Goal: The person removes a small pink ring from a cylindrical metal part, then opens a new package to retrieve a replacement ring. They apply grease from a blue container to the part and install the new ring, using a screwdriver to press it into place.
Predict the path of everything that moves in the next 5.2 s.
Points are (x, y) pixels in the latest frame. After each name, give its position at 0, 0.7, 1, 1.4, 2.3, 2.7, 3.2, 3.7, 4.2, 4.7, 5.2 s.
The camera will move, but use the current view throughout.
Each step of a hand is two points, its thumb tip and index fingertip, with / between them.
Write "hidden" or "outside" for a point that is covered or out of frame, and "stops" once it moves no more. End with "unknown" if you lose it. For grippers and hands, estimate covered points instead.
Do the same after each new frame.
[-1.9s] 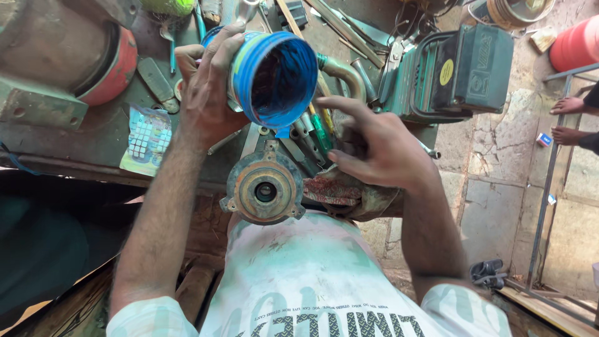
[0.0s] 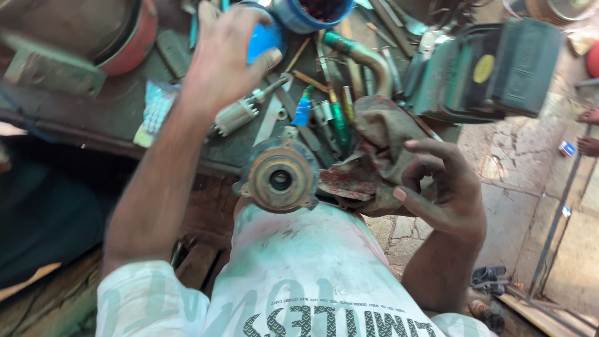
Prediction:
dark seal ring: (280, 179) (284, 180) hidden hidden (301, 189) (312, 216) (312, 207) (300, 184) (289, 173) (280, 176) (273, 173)
small pink ring: hidden (258, 152) hidden hidden hidden (246, 196) (241, 186) (223, 174) (212, 168) (196, 167) (204, 171)
left hand: (278, 58)/(264, 16) (273, 221)/(274, 186) (284, 215)/(288, 185) (303, 226)/(301, 203) (255, 266)/(300, 188) (279, 282)/(304, 219) (286, 278)/(303, 208) (279, 258)/(289, 183) (277, 240)/(279, 173) (275, 238)/(272, 181) (275, 229)/(266, 185)
right hand: (396, 193)/(413, 144) (366, 201)/(372, 149) (364, 210)/(372, 158) (328, 241)/(338, 188) (314, 217)/(313, 203) (336, 270)/(321, 201) (374, 261)/(305, 193) (404, 227)/(297, 188) (424, 216)/(297, 181) (426, 217)/(293, 189) (415, 221)/(283, 188)

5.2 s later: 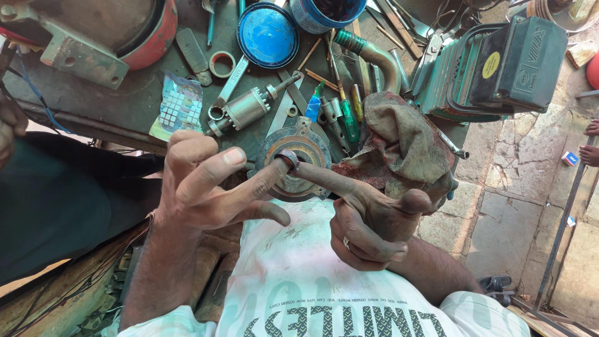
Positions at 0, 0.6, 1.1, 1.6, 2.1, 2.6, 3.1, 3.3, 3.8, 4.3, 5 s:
dark seal ring: (287, 160) (297, 177) (302, 178) (305, 175) (292, 164) (245, 160) (268, 158) (251, 151) (256, 143) (253, 138) (254, 145)
small pink ring: (223, 154) (229, 159) (234, 160) (240, 161) (237, 156) (246, 171) (255, 185) (251, 185) (256, 175) (252, 177) (245, 180)
left hand: (288, 215)/(281, 169) (294, 255)/(288, 181) (307, 256)/(291, 177) (308, 263)/(295, 176) (284, 264)/(284, 168) (148, 240)/(239, 168) (158, 262)/(264, 157) (136, 255)/(254, 155) (195, 216)/(258, 143) (241, 276)/(250, 136) (179, 228)/(251, 145)
right hand: (429, 201)/(297, 175) (350, 253)/(305, 153) (347, 255)/(305, 161) (331, 250)/(318, 164) (327, 251)/(313, 184) (312, 261)/(295, 158) (281, 239)/(272, 172) (296, 243)/(293, 129) (354, 206)/(270, 141) (366, 188)/(265, 139) (279, 247)/(275, 156)

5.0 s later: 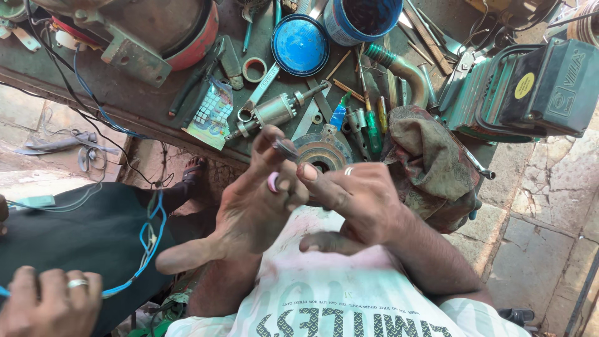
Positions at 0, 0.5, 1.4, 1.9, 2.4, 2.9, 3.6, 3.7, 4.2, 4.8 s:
dark seal ring: (285, 150) (290, 151) (299, 154) (297, 153) (305, 155) (310, 160) (296, 159) (291, 153) (297, 149) (282, 138)
small pink ring: (274, 183) (277, 190) (278, 185) (276, 185) hidden hidden (277, 177) (274, 176) (278, 179) (318, 160)
left hand: (212, 221)/(282, 149) (223, 214)/(293, 147) (182, 247)/(300, 154) (215, 221)/(298, 152) (224, 285)/(302, 156) (228, 296)/(307, 158) (189, 242)/(291, 151) (180, 248)/(287, 150) (203, 253)/(297, 147) (241, 209)/(281, 134)
right hand: (300, 249)/(306, 162) (299, 229)/(303, 158) (313, 189)/(345, 145) (311, 197)/(318, 173) (305, 202)/(322, 161) (304, 202)/(320, 150) (320, 185)/(363, 142) (311, 190)/(344, 162) (283, 191)/(302, 169) (328, 172)/(366, 152)

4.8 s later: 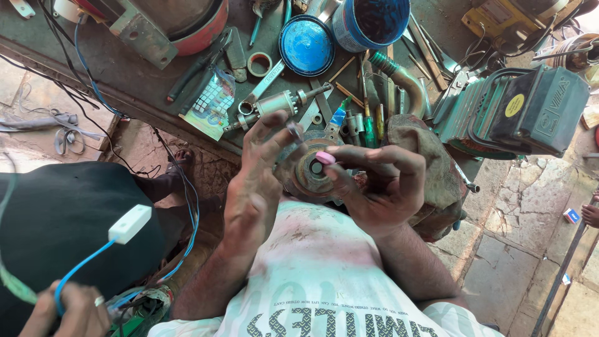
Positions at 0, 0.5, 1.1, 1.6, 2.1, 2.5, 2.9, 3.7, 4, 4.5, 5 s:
dark seal ring: (295, 131) (284, 120) (270, 119) (268, 116) (257, 119) (248, 138) (249, 135) (282, 205) (270, 192) (264, 180) (247, 135)
small pink ring: (325, 158) (308, 171) (307, 178) (310, 179) (313, 183) (321, 195) (321, 196) (316, 204) (309, 203) (306, 204) (296, 185)
left hand: (251, 198)/(291, 128) (299, 178)/(279, 119) (299, 179)/(265, 118) (300, 179)/(264, 116) (302, 182)/(252, 117) (311, 189)/(250, 133) (314, 194)/(249, 132) (307, 209)/(313, 195) (310, 206)/(304, 193) (306, 203)/(302, 191) (292, 187)/(244, 130)
right hand: (333, 171)/(374, 153) (311, 186)/(354, 159) (303, 193)/(311, 166) (302, 186)/(308, 187) (304, 198)/(314, 170) (305, 199)/(311, 176) (304, 205)/(326, 159) (313, 224)/(325, 134) (306, 225)/(329, 147) (306, 228)/(324, 137) (306, 240)/(310, 175)

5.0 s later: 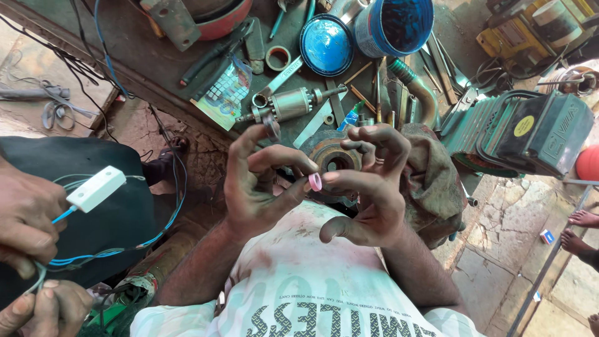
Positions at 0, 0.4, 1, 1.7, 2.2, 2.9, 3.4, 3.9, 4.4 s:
dark seal ring: (271, 127) (287, 123) (305, 127) (291, 126) (287, 128) (261, 129) (266, 159) (276, 163) (281, 157)
small pink ring: (315, 182) (322, 187) (315, 183) (310, 176) (302, 158) (303, 164) (312, 179) (321, 189) (325, 197)
left hand: (309, 183)/(270, 122) (312, 182)/(283, 120) (309, 183)/(301, 126) (303, 177)/(287, 124) (294, 161)/(287, 126) (295, 165)/(261, 126) (305, 181)/(260, 158) (315, 191)/(270, 162) (316, 195)/(273, 157)
right hand: (319, 237)/(332, 174) (321, 240)/(318, 175) (312, 241)/(316, 198) (315, 241)/(325, 194) (299, 220)/(308, 166) (357, 216)/(325, 169) (324, 208)/(320, 166) (319, 216)/(328, 176) (319, 213)/(326, 179)

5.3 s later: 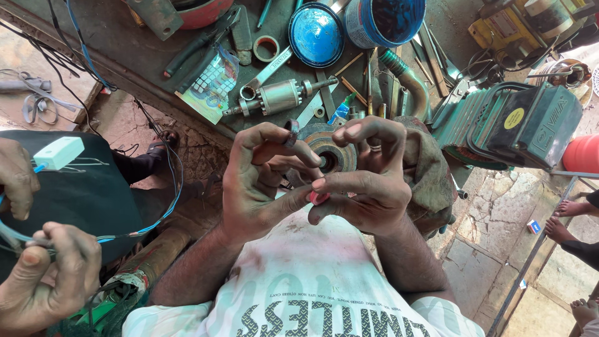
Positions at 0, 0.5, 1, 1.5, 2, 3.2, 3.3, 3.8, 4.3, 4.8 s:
dark seal ring: (292, 133) (298, 135) (285, 132) (281, 146) hidden (303, 174) (305, 175) (312, 171) (315, 169) (311, 173)
small pink ring: (318, 197) (322, 205) (317, 197) (341, 183) (315, 164) (315, 174) (317, 176) (316, 176) (317, 174) (315, 179)
left hand: (310, 193)/(282, 134) (316, 200)/(292, 135) (308, 188)/(276, 134) (286, 161)/(278, 149) (304, 183)/(273, 144) (311, 185)/(296, 157) (313, 189)/(300, 160) (307, 184)/(282, 154) (306, 181)/(286, 155) (310, 184)/(291, 155)
right hand: (312, 224)/(321, 185) (315, 233)/(326, 199) (308, 214)/(324, 180) (331, 206)/(343, 163) (311, 182)/(317, 150) (322, 181)/(334, 124) (322, 182)/(338, 125) (321, 182)/(350, 133) (325, 178)/(362, 138) (328, 184)/(362, 141)

